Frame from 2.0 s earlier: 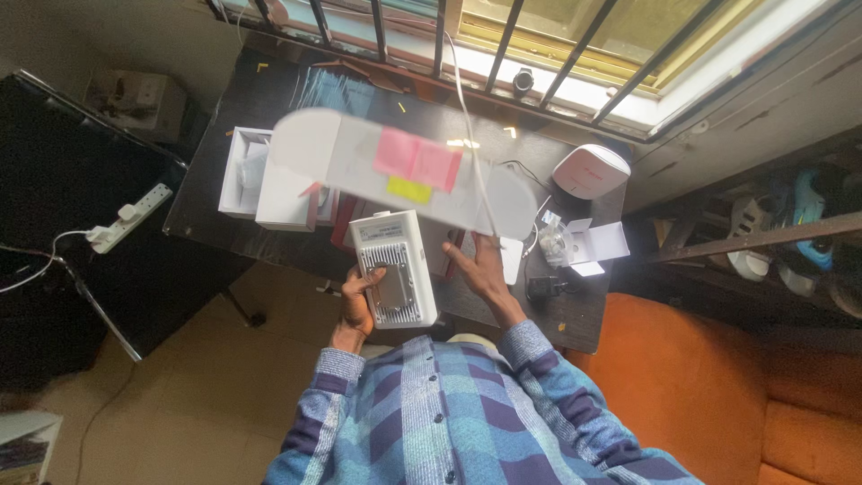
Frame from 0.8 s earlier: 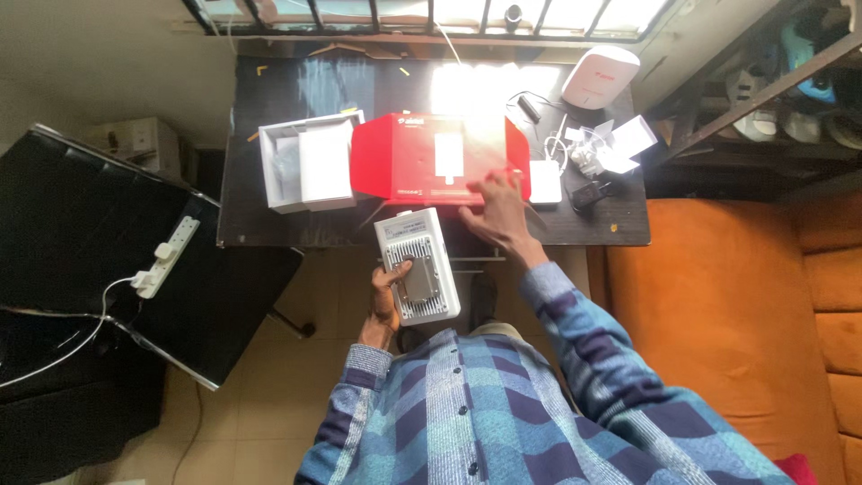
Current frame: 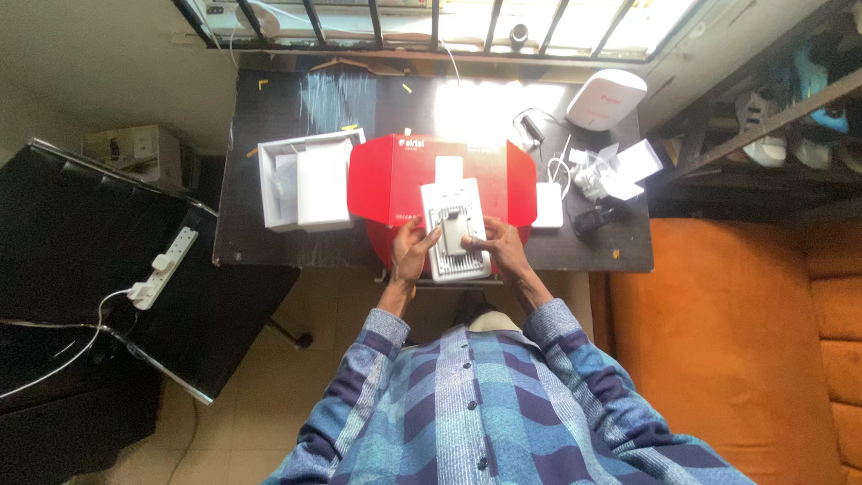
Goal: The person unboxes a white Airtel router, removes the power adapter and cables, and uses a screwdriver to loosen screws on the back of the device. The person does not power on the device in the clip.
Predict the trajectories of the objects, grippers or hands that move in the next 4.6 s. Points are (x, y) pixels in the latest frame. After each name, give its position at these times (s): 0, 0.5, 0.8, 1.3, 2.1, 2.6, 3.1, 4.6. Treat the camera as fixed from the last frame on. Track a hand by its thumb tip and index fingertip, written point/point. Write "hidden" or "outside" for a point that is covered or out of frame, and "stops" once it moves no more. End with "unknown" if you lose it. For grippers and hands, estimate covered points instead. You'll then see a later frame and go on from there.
white finned router: (454, 230) (493, 175) (499, 165) (501, 167) (472, 151) (474, 150) (477, 137) (484, 140)
red Airtel cardboard box: (442, 189) (452, 175) (458, 167) (456, 174) (464, 163) stops
left hand: (434, 231)/(422, 218) (444, 184)/(415, 170) (419, 171)/(389, 160) (417, 183)/(380, 178) (461, 165)/(449, 147) (461, 163)/(446, 140) (463, 155)/(443, 141) (467, 151)/(457, 141)
right hand: (463, 242)/(465, 219) (504, 183)/(510, 167) (508, 173)/(514, 158) (508, 171)/(518, 152) (483, 160)/(490, 148) (487, 177)/(499, 154) (474, 175)/(509, 126) (512, 152)/(516, 128)

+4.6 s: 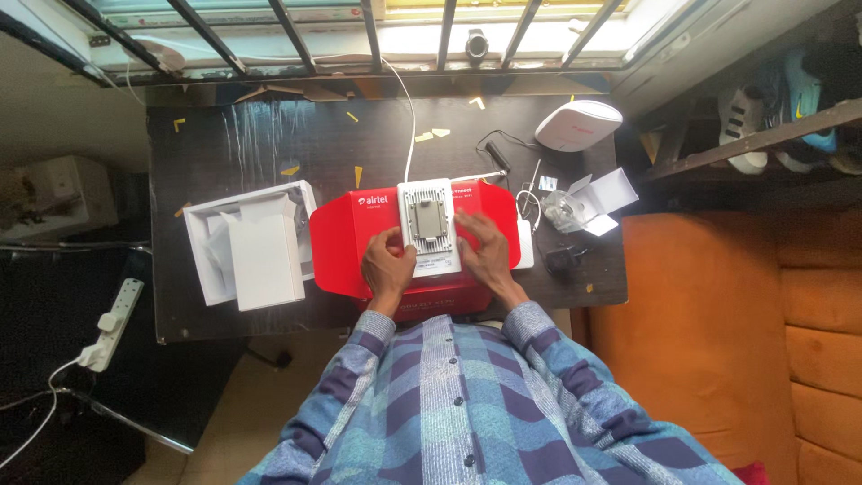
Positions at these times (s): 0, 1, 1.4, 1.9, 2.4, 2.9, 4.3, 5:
white finned router: (430, 226) (414, 222) (411, 215) (418, 212) stops
red Airtel cardboard box: (415, 244) (394, 242) (397, 239) (403, 233) stops
thin metal screwdriver shaft: (535, 175) (535, 175) (535, 175) (535, 175) (535, 175) (535, 175) (548, 118) (512, 147)
left hand: (410, 248)/(399, 233) (406, 232)/(381, 212) (440, 231)/(431, 208) (448, 238)/(451, 226) (444, 232)/(447, 226) (452, 235)/(452, 228) (456, 213)/(453, 212) (456, 198)/(451, 196)
right hand: (462, 241)/(464, 214) (454, 244)/(476, 202) (488, 228)/(503, 203) (501, 236)/(513, 199) (499, 225)/(504, 234) (519, 223)/(519, 210) (541, 124)/(540, 129) (501, 160)/(499, 166)

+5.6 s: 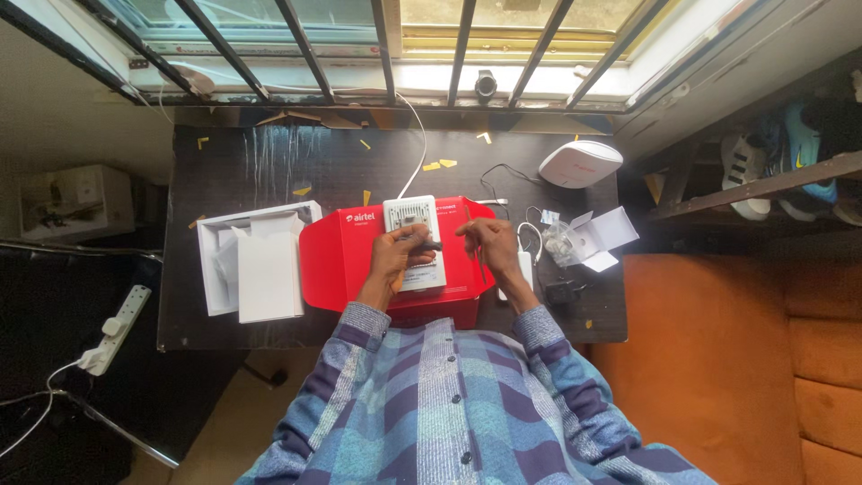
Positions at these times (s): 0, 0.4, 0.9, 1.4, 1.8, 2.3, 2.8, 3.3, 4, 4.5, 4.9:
white finned router: (414, 241) (414, 241) (414, 241) (414, 241) (414, 241) (414, 241) (414, 241) (414, 241) (428, 242) (450, 244) (446, 240)
black screwdriver handle: (428, 247) (430, 243) (427, 241) (433, 240) (443, 246) (443, 251) (458, 253) (488, 241) (500, 243) (524, 250) (498, 223)
thin metal screwdriver shaft: (470, 229) (470, 228) (471, 228) (461, 233) (455, 224) (429, 268) (428, 242) (452, 252) (466, 261) (488, 261) (479, 246)
left hand: (424, 231)/(427, 231) (421, 239)/(421, 233) (415, 238)/(419, 236) (423, 239)/(425, 232) (434, 245)/(439, 240) (423, 248)/(426, 235) (412, 235)/(417, 241) (435, 255)/(433, 252) (421, 257)/(398, 222) (442, 258)/(421, 221) (477, 255)/(470, 244)
right hand: (465, 224)/(457, 232) (498, 212)/(493, 209) (495, 216)/(492, 214) (451, 232)/(453, 235) (447, 231)/(445, 236) (450, 249)/(442, 237) (458, 257)/(451, 245) (467, 241)/(455, 244) (479, 243)/(475, 239) (500, 247)/(495, 250) (477, 233)/(473, 243)

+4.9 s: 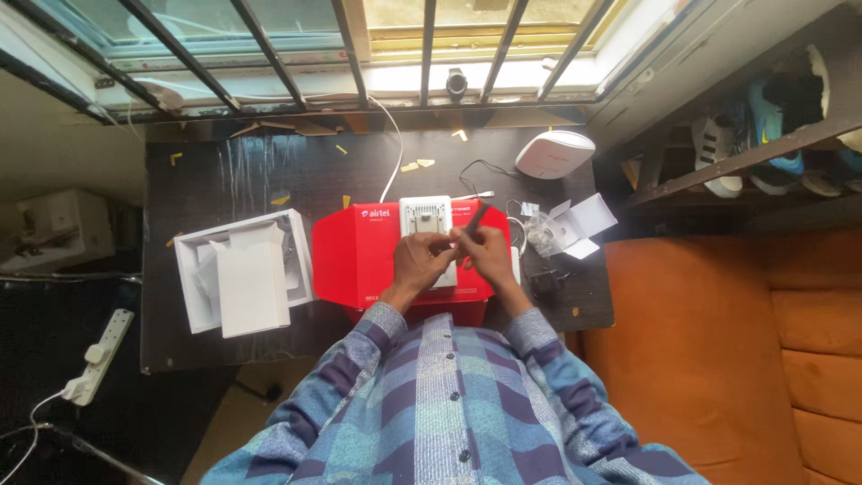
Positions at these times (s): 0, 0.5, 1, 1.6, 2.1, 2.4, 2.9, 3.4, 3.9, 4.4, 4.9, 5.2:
black screwdriver handle: (477, 218) (446, 217) (442, 216) (444, 215) (442, 217) (454, 224) (458, 230) (468, 223) (490, 224) (482, 227) (471, 229) (456, 235)
thin metal screwdriver shaft: (458, 242) (442, 252) (442, 249) (440, 250) (437, 250) (447, 251) (434, 255) (439, 245) (449, 245) (449, 244) (446, 246) (440, 250)
left hand: (459, 252)/(450, 242) (444, 245)/(446, 242) (445, 245)/(443, 242) (443, 246)/(443, 242) (441, 246)/(439, 242) (449, 253)/(447, 249) (428, 262)/(423, 253) (441, 243)/(430, 236) (437, 258)/(438, 243) (438, 256)/(442, 246) (440, 257)/(442, 246) (440, 256)/(437, 239)
right hand: (456, 230)/(454, 240) (492, 204)/(492, 197) (484, 200)/(479, 205) (481, 203)/(478, 200) (502, 195)/(501, 188) (451, 234)/(451, 238) (443, 239)/(443, 244) (449, 233)/(446, 233) (469, 230)/(469, 227) (465, 231)/(466, 229) (457, 235)/(461, 233) (439, 239)/(453, 238)

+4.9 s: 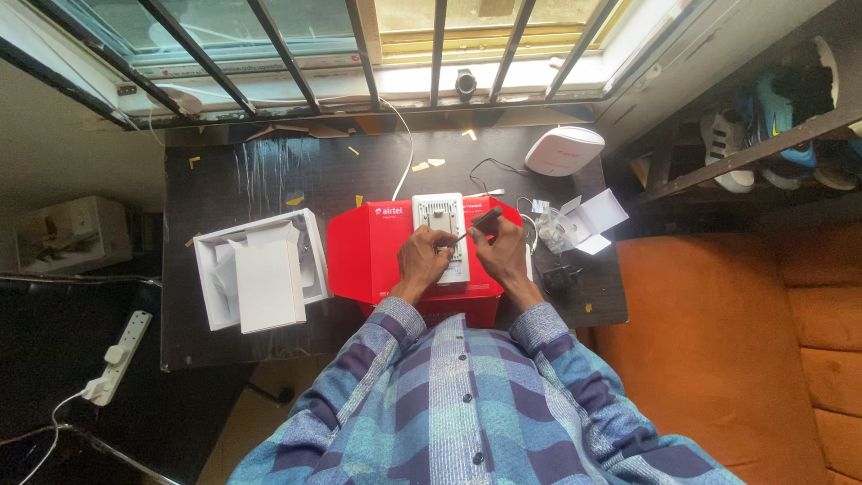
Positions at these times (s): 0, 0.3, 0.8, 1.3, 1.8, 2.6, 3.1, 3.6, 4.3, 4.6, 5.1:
black screwdriver handle: (485, 221) (470, 228) (467, 229) (462, 209) (458, 210) (449, 211) (463, 219) (469, 224) stops
thin metal screwdriver shaft: (459, 238) (454, 242) (453, 240) (447, 230) (444, 230) (440, 230) (446, 237) stops
left hand: (453, 251)/(455, 239) (453, 249)/(450, 232) (458, 234)/(458, 232) (453, 226)/(447, 234) (445, 232)/(445, 228) (456, 237)/(446, 233) (452, 245)/(441, 224) (459, 267)/(408, 217) (460, 268)/(410, 211) stops
right hand: (470, 227)/(475, 226) (453, 231)/(467, 230) (459, 231)/(468, 230) (452, 219)/(466, 213) (446, 221)/(460, 218) (447, 235)/(449, 216) (453, 222)/(458, 196) (466, 237)/(457, 200) (462, 230)/(471, 194) (464, 222)/(468, 200) (466, 231)/(466, 196)

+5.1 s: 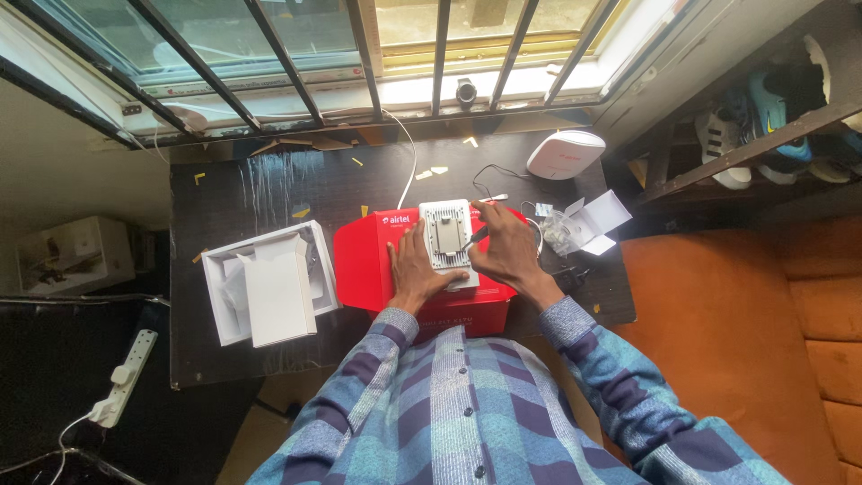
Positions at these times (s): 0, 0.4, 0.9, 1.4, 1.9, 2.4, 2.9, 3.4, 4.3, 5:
right hand: (476, 239)/(474, 205) (474, 237)/(477, 205) (480, 242)/(471, 214) (482, 240)/(473, 200) (472, 232)/(479, 208) (476, 245)/(474, 213) (481, 239)/(475, 203) (475, 236)/(480, 204) (478, 244)/(480, 203) (472, 233)/(477, 228)

